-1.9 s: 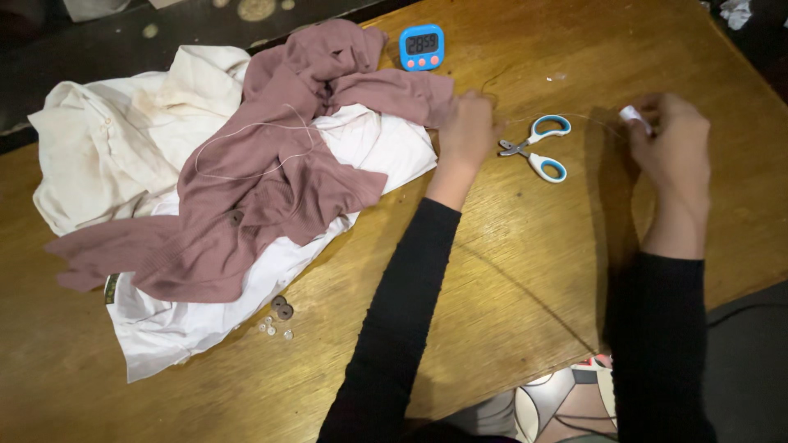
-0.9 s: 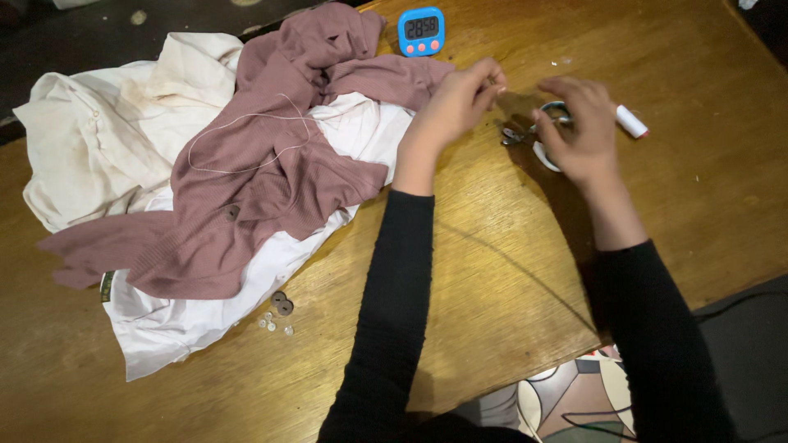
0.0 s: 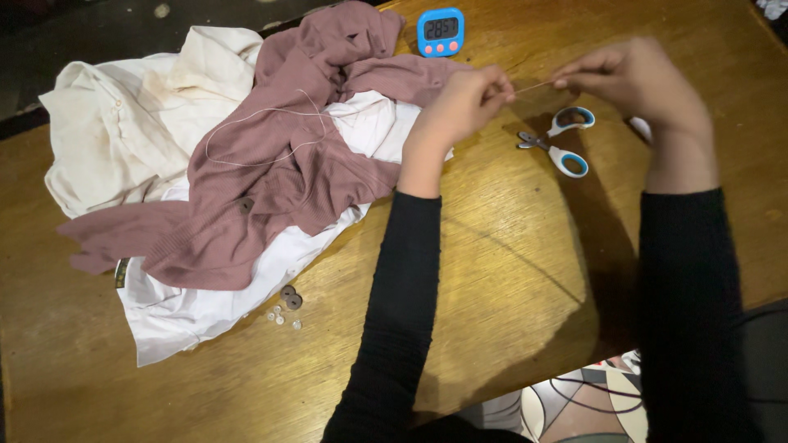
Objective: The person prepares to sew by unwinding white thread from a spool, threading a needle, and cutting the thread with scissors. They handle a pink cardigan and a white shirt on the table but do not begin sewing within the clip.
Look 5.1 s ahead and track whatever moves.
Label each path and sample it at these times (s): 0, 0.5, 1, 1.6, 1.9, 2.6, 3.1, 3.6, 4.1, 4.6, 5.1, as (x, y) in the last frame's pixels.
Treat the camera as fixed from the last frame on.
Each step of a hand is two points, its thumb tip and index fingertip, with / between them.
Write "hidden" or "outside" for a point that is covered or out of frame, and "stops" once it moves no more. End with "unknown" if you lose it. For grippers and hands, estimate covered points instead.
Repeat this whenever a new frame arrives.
white thread spool: (640, 127) (640, 127) (640, 127) (640, 127) (640, 127) (703, 87) (773, 95) (754, 93) outside (698, 107) (716, 125)
length of white thread: (532, 87) (560, 79) (585, 63) (566, 55) (503, 82) (507, 87) (519, 66) (500, 86) (504, 83) (461, 120) (449, 125)
left hand: (508, 98)/(506, 90) (462, 96)/(457, 98) (420, 89)/(418, 86) (378, 83)/(378, 80) (369, 60)/(365, 65) (324, 53)/(322, 60) (288, 51)/(287, 54) (245, 61)/(244, 67) (210, 72)/(212, 78) (191, 66)/(196, 75) (192, 66)/(195, 74)
right hand: (563, 81)/(557, 77) (663, 68)/(666, 66) (760, 39)/(753, 30) (755, 33)/(755, 29) (660, 105)/(677, 81) (731, 88)/(724, 89) outside/(785, 71) (773, 85)/(761, 83) outside/(780, 81) (703, 83)/(723, 80) (532, 101)/(538, 100)

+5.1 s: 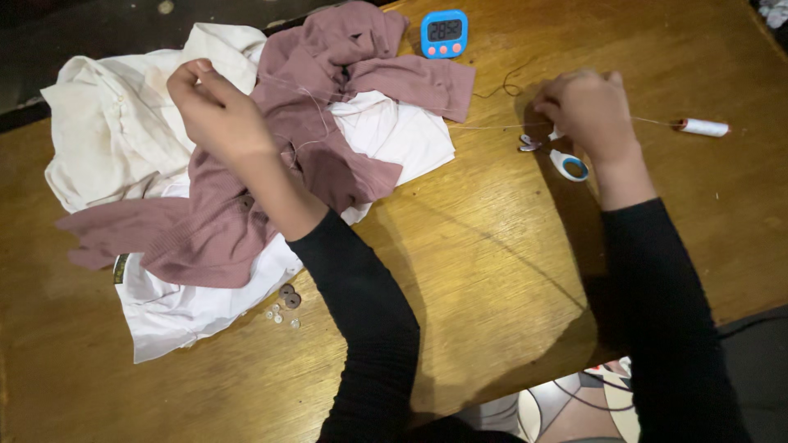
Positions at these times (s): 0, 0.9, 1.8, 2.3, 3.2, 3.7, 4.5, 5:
white thread spool: (703, 127) (703, 127) (703, 127) (703, 127) (703, 127) (713, 126) (726, 125) (701, 114)
length of white thread: (456, 124) (468, 93) (500, 121) (600, 107) (596, 114) (605, 103) (630, 127) (627, 124)
left hand: (198, 62)/(201, 70) (254, 64)/(252, 73) (259, 61)/(230, 44) (547, 112)/(550, 99) (551, 119)/(551, 119) (559, 109)/(556, 104) (545, 116)/(548, 114) (547, 107)/(545, 104)
right hand: (538, 102)/(544, 101) (691, 97)/(713, 90) (649, 115)/(654, 99) (644, 113)/(646, 108) (638, 117)/(641, 113) (665, 115)/(660, 108) (708, 121)/(713, 118) (698, 121)/(708, 106)

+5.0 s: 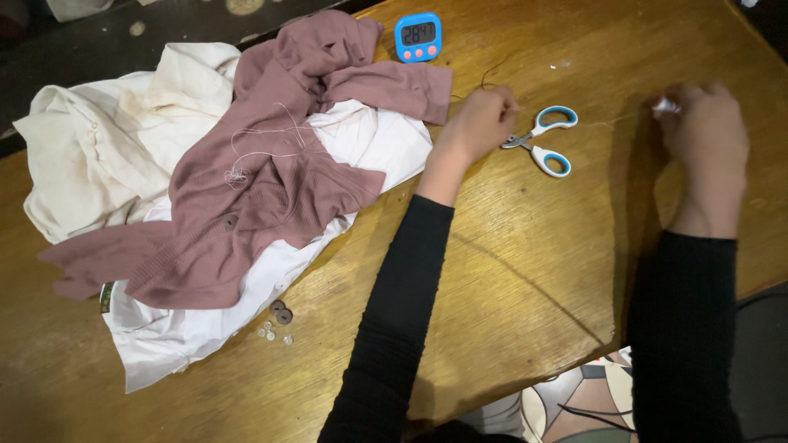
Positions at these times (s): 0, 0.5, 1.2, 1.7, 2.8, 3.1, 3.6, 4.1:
white thread spool: (665, 107) (609, 68) (563, 83) stops
length of white thread: (591, 122) (521, 73) (462, 98) (482, 95) (461, 105) (468, 103) (463, 97) (458, 101)
left hand: (513, 109)/(512, 107) (440, 95)/(439, 94) (429, 104)/(429, 103) (424, 99)/(427, 96) (420, 117)/(418, 116) (407, 125)/(398, 127) (384, 119)/(381, 121) (363, 120)/(367, 115)
right hand: (665, 114)/(673, 98) (608, 83)/(614, 70) (468, 144)/(470, 131) (533, 96)/(540, 88) (509, 105)/(513, 103) (533, 91)/(539, 93) (556, 84)/(560, 83) (557, 88)/(559, 82)

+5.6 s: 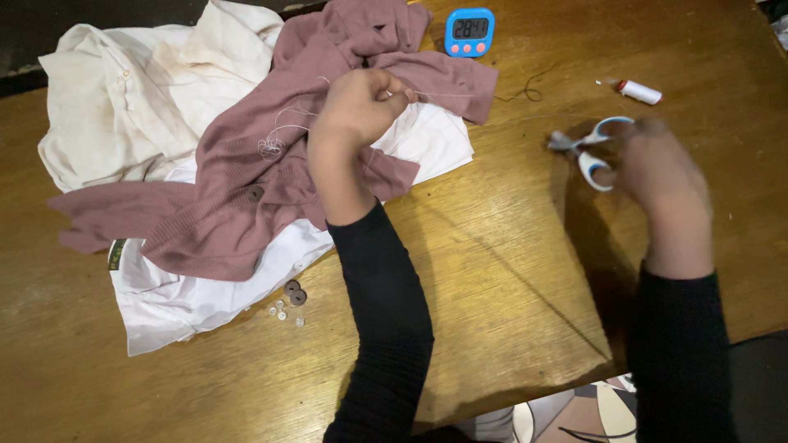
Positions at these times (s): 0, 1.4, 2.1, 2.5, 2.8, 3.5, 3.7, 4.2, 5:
white and blue scissors: (587, 149) (637, 138) (621, 128) (618, 124) (618, 126) (619, 122) (614, 126) (622, 126) (599, 174)
length of white thread: (499, 96) (500, 106) (484, 97) (480, 95) (480, 90) (478, 94) (480, 97) (459, 103) (452, 82)
left hand: (404, 99)/(404, 94) (395, 95)/(389, 100) (381, 79)/(377, 79) (380, 78)/(374, 79) (381, 78)/(373, 80) (377, 76)/(370, 81) (376, 76)/(370, 79) (368, 76)/(363, 81) (389, 81)/(395, 78)
right hand: (598, 176)/(606, 133) (655, 123)/(630, 172) (635, 105)/(599, 170) (630, 98)/(603, 162) (621, 121)/(627, 159) (621, 108)/(614, 150) (617, 113)/(609, 153) (628, 114)/(598, 158) (480, 130)/(487, 71)

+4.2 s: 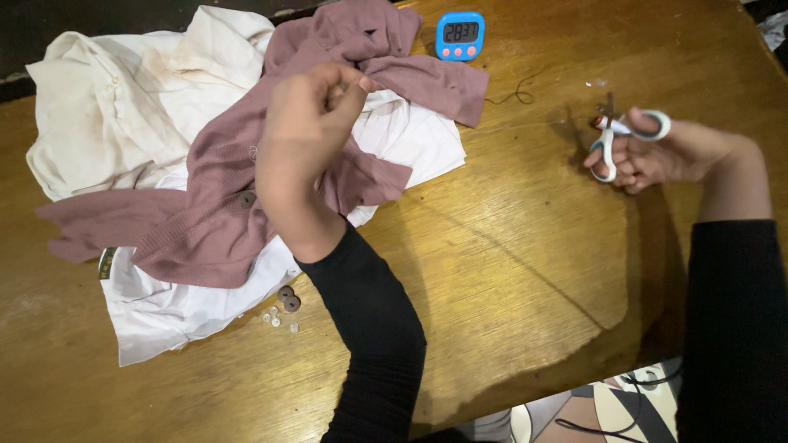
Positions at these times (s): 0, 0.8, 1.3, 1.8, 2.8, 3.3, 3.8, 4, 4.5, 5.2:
white and blue scissors: (617, 133) (590, 183) stops
length of white thread: (456, 111) (448, 90) (443, 76) (485, 62) (492, 79) (472, 92) (453, 101) (467, 84) (460, 81) (436, 80)
left hand: (364, 84)/(359, 89) (385, 89)/(391, 86) (360, 71)/(357, 73) (308, 59)/(308, 64) (307, 69)/(306, 76) (309, 82)/(307, 87) (308, 82)/(265, 63) (408, 72)/(392, 44) (452, 82)/(459, 86) (406, 88)/(397, 92)
right hand: (622, 120)/(594, 164) (476, 138)/(482, 79) (528, 90)/(527, 90) (664, 64)/(659, 70) (671, 56)/(670, 63) outside/(636, 12) (580, 27)/(572, 48) (524, 61)/(521, 73) (490, 67)/(481, 73) (471, 79)/(471, 76)

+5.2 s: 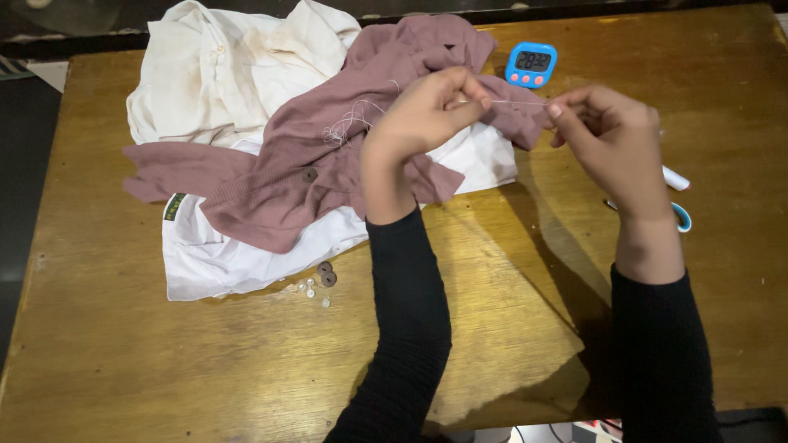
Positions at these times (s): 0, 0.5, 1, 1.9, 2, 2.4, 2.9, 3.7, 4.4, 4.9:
white and blue scissors: (677, 217) (677, 217) (677, 217) (646, 227) (644, 227) (570, 210) (546, 217) (499, 150) (507, 148) (500, 152)
length of white thread: (518, 103) (514, 111) (512, 120) (484, 109) (485, 106) (490, 108) (488, 108) stops
left hand: (488, 106)/(477, 108) (481, 117)/(481, 112) (492, 121)/(490, 117) (478, 110)/(474, 109) (478, 109)/(475, 107) (480, 110)/(476, 108) (478, 113)/(476, 109) (473, 108)/(473, 107) stops
right hand: (553, 107)/(553, 105) (547, 112)/(547, 99) (591, 146)/(593, 130) (654, 261)/(657, 225) (646, 256)/(654, 214) (578, 219)/(592, 193) (557, 240)/(570, 202) (528, 149)/(451, 181) (524, 149)/(465, 179) (500, 153)/(467, 185)

